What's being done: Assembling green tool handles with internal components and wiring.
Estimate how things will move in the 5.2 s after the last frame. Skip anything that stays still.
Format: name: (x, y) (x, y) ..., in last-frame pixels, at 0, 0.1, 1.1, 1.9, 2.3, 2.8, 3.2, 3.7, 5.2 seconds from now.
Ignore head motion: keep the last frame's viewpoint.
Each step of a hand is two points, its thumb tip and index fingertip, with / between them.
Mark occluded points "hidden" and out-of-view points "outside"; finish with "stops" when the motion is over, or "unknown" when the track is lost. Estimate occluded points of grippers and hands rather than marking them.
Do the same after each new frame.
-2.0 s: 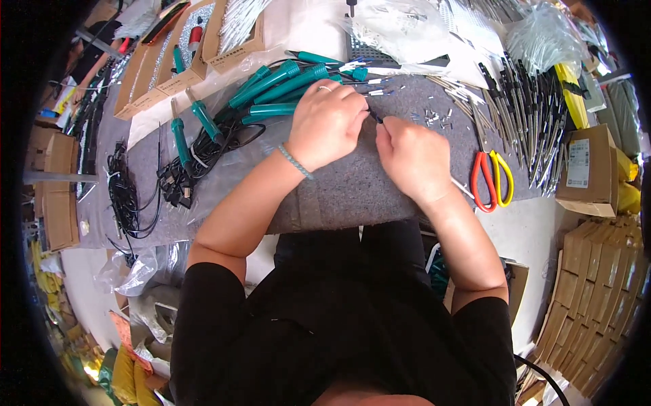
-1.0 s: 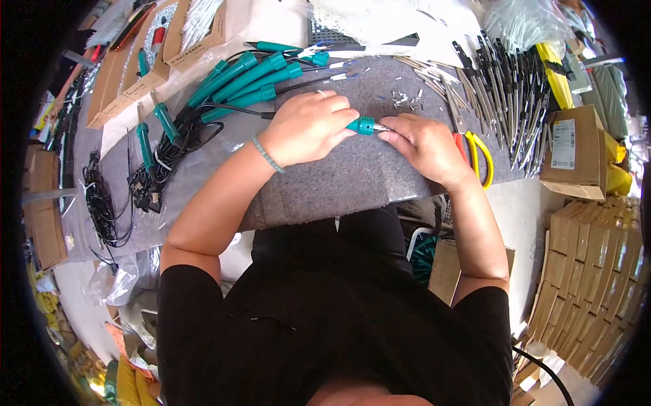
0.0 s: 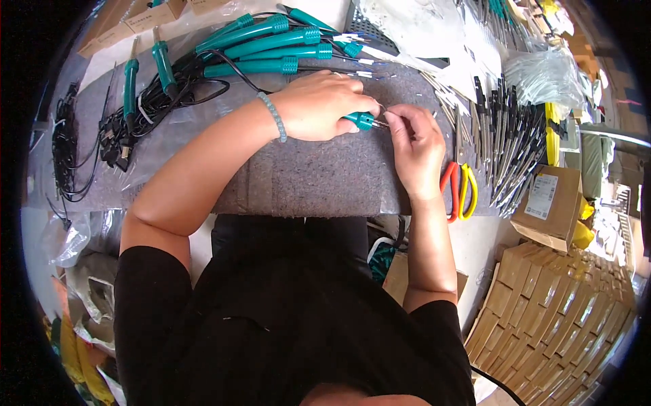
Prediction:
green soldering iron with metal shaft and cord: (354, 120) (354, 120) (355, 116) (352, 117) (361, 115) (356, 99) (346, 94) (345, 93) (342, 91)
blue electric screwdriver: hidden hidden hidden hidden hidden outside (455, 20) (443, 14) hidden
left hand: (351, 128)/(367, 112) (350, 127)/(365, 110) (349, 129)/(367, 111) (347, 128)/(365, 111) (351, 127)/(368, 109) (350, 108)/(369, 92) (343, 103)/(355, 90) (341, 101)/(348, 89) (345, 122)/(378, 79)
right hand: (384, 119)/(389, 115) (378, 122)/(384, 117) (373, 131)/(377, 115) (370, 129)/(373, 111) (392, 113)/(398, 97) unknown

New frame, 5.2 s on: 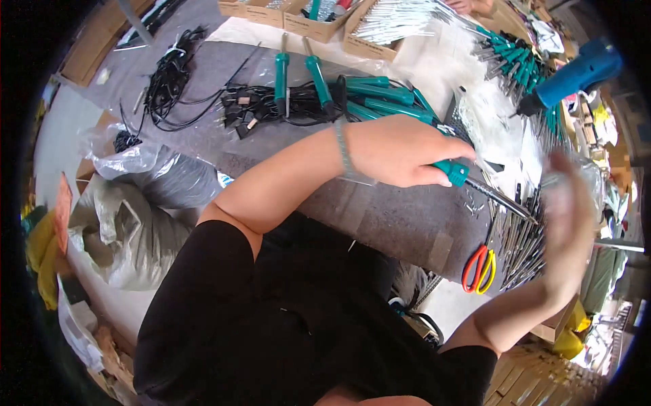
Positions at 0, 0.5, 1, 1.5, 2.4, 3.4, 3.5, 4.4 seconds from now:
green soldering iron with metal shaft and cord: (448, 171) (287, 60) (263, 74) stops
metal heating element with black collar and white leads: hidden hidden hidden (492, 199) (453, 203) (461, 198) stops
left hand: (440, 190)/(467, 170) (342, 85)/(332, 49) (419, 156)/(415, 151) (440, 176)/(443, 172) (436, 174)/(440, 164) (452, 169)/(447, 163) (454, 167)/(448, 164) (450, 175)/(448, 170)
right hand: (557, 180)/(567, 151) (514, 166)/(526, 146) (447, 163)/(450, 156) (497, 194)/(499, 191) (445, 202)/(451, 187) (454, 183)/(455, 179) (458, 183)/(458, 180) (449, 183)/(456, 175)

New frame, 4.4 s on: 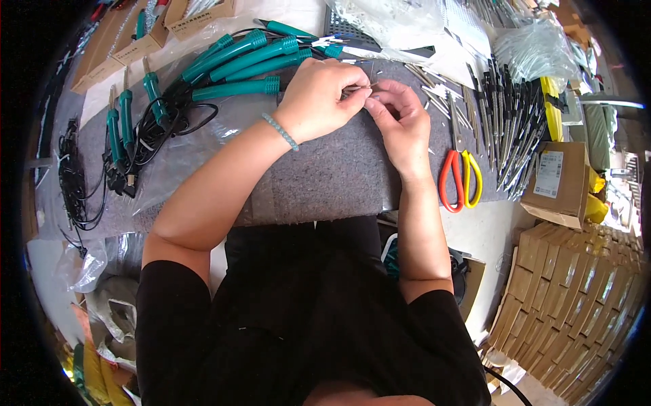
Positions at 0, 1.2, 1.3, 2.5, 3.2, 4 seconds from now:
right hand: (367, 101)/(374, 87) (363, 102)/(370, 95) (363, 102)/(368, 96) (364, 100)/(361, 97) (362, 102)/(362, 96) (369, 110)/(372, 100)

